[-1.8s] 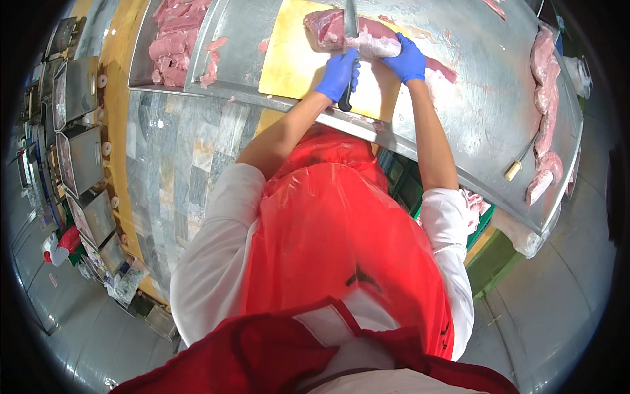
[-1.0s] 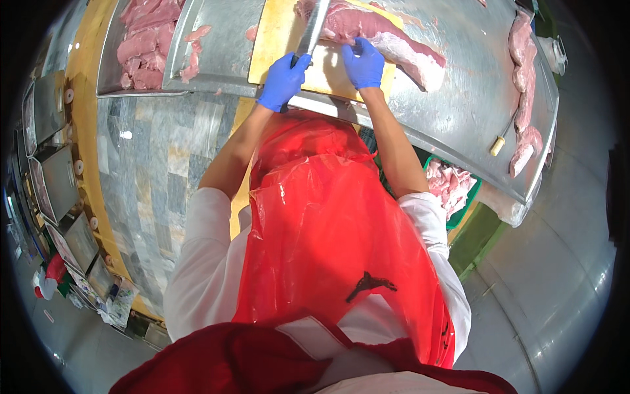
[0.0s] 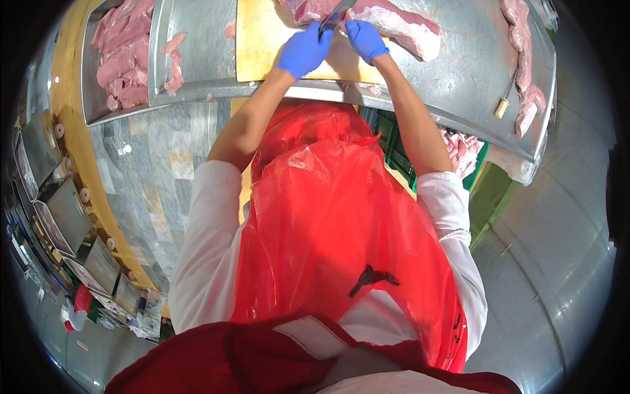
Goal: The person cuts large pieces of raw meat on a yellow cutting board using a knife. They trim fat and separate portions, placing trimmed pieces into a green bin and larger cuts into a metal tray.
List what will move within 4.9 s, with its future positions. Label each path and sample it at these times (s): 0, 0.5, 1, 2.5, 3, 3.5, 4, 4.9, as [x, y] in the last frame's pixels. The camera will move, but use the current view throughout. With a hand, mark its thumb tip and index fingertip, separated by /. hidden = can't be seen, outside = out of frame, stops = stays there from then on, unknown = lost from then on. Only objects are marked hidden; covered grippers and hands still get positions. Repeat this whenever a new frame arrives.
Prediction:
large black-handled knife: [332, 20] [341, 28] [350, 39] [406, 33] [415, 43] [421, 70] [413, 41] [373, 19]
long strip of fatty meat: hidden [391, 26] [403, 35] [495, 72] [495, 92] [519, 118] [515, 213] hidden
left hand: [328, 33]/[315, 36] [334, 47]/[323, 47] [351, 52]/[339, 55] [408, 50]/[396, 47] [411, 65]/[404, 61] [419, 79]/[407, 76] [411, 55]/[402, 58] [371, 39]/[361, 43]
right hand: [344, 20]/[342, 29] [371, 32]/[368, 47] [404, 42]/[397, 58] [520, 103]/[507, 95] [533, 133]/[526, 116] [550, 161]/[546, 148] [504, 216]/[502, 215] [404, 43]/[409, 32]

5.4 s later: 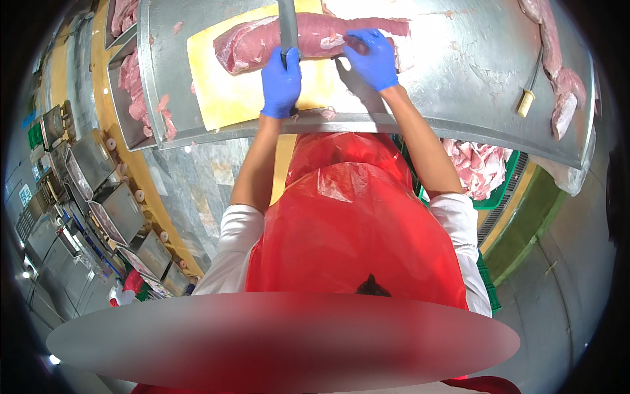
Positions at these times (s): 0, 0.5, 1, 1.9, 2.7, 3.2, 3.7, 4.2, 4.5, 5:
large black-handled knife: [288, 34] [309, 48] [338, 32] [335, 44] [356, 39] [374, 34] [332, 51] [356, 49] [361, 52] [372, 51]
short strip of trimmed meat: hidden hidden hidden [355, 43] [387, 49] [408, 58] [530, 185] hidden hidden hidden
left hand: [297, 52]/[297, 59] [309, 66]/[305, 70] [340, 49]/[336, 56] [336, 61]/[325, 65] [356, 59]/[353, 64] [375, 50]/[366, 56] [339, 69]/[337, 77] [357, 60]/[354, 68] [365, 66]/[359, 71] [374, 62]/[371, 68]
right hand: [350, 46]/[352, 34] [361, 48]/[364, 38] [365, 42]/[366, 34] [347, 42]/[349, 41] [391, 50]/[394, 49] [424, 56]/[427, 55] [528, 183]/[529, 179] [420, 77]/[429, 62] [397, 53]/[403, 39] [398, 53]/[403, 38]

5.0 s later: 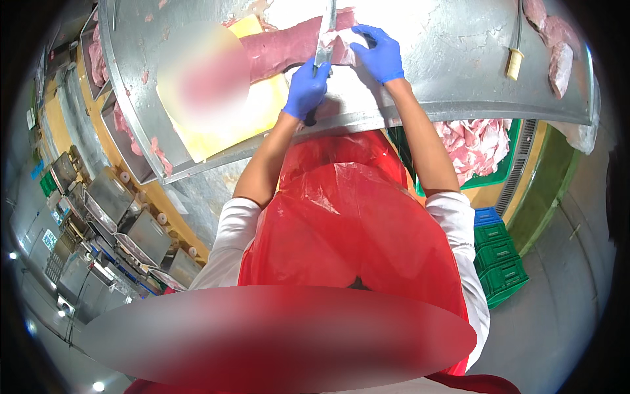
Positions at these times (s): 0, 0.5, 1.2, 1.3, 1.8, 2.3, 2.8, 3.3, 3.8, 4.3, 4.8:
large black-handled knife: [324, 49] [267, 34] [305, 35] [319, 34] [319, 9] [300, 37] [320, 54] [305, 62] [310, 63] [324, 62] [320, 65]
left hand: [327, 60]/[328, 67] [275, 48]/[278, 58] [308, 43]/[302, 51] [318, 43]/[310, 50] [314, 3]/[311, 3] [300, 44]/[299, 50] [319, 72]/[318, 73] [305, 77]/[306, 81] [314, 66]/[316, 69] [323, 64]/[324, 64] [322, 64]/[326, 59]
right hand: [351, 43]/[354, 25] [328, 33]/[328, 21] [343, 31]/[350, 32] [344, 34]/[351, 38] [334, 38]/[349, 41] [342, 33]/[343, 31] [336, 30]/[348, 24] [332, 29]/[335, 27] [347, 27]/[359, 31] [344, 30]/[357, 36] [331, 26]/[342, 18]

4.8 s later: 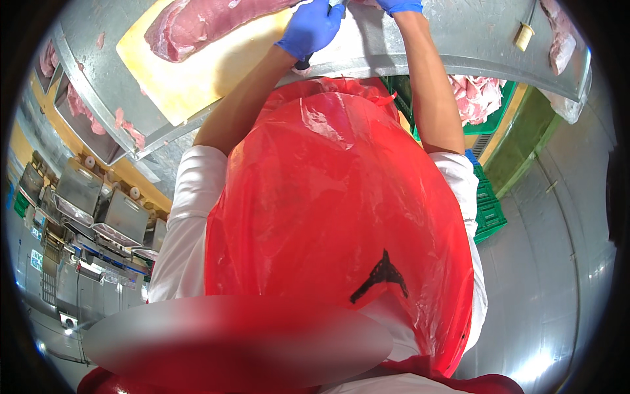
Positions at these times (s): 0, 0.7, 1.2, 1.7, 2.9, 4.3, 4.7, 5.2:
large black-handled knife: [335, 4] [329, 9] [341, 1] outside hidden [365, 23] [347, 11] outside
pink and white meat trimming: hidden hidden hidden hidden [364, 6] [355, 33] [353, 32] [365, 25]
left hand: [338, 3]/outside [332, 17]/[332, 21] [341, 8]/[340, 3] [337, 4]/[332, 0] outside [323, 14]/[319, 4] [327, 22]/[318, 13] [315, 4]/outside
right hand: outside outside outside outside [389, 4]/[383, 11] [376, 47]/[369, 46] [404, 70]/[395, 66] [370, 26]/[366, 31]

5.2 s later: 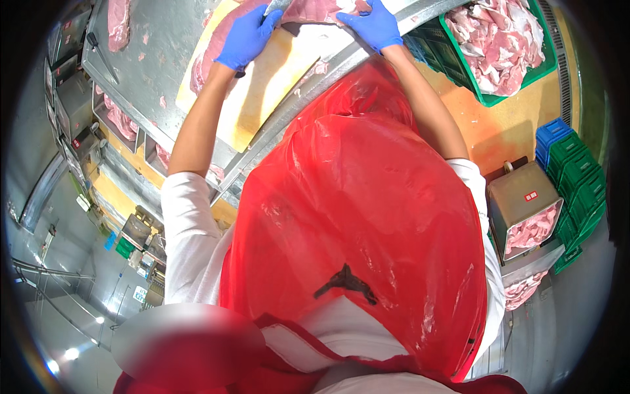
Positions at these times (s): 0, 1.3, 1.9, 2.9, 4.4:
large black-handled knife: [277, 8] [318, 9] [331, 25] [272, 39] [309, 29]
pink and white meat trimming: [349, 8] [343, 23] [347, 33] [341, 29] [346, 26]
left hand: [282, 13]/[274, 19] [311, 16]/[303, 16] [322, 34]/[315, 33] [263, 56]/[261, 59] [301, 35]/[299, 33]
right hand: [355, 7]/[359, 14] [352, 17]/[358, 20] outside [349, 30]/[348, 12] [362, 23]/[358, 14]

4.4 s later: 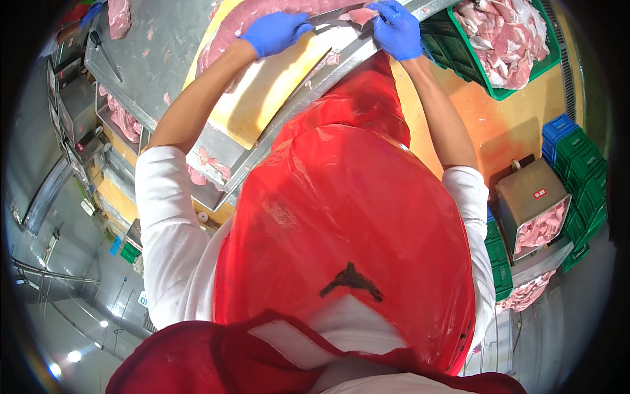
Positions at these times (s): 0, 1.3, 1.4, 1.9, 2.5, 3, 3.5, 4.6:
large black-handled knife: [320, 20] [248, 44] [235, 84] [241, 119] [215, 103] [231, 123] [244, 145] [236, 141]
large pork loin: [268, 9] [268, 9] [268, 9] [268, 9] [270, 12] [295, 36] [290, 32] [209, 70]
pink and white meat trimming: [358, 16] [510, 59] hidden hidden hidden hidden hidden hidden
left hand: [312, 25]/[310, 24] [266, 54]/[272, 55] [255, 83]/[260, 85] [258, 120]/[262, 120] [231, 105]/[232, 104] [251, 129]/[243, 124] [264, 149]/[254, 146] [253, 150]/[246, 146]
right hand: [374, 13]/[370, 4] [510, 43]/[516, 38] [460, 24]/[465, 14] [381, 25]/[373, 21] [316, 2]/outside [278, 68]/[254, 25] [312, 20]/[263, 13] [247, 59]/[207, 52]

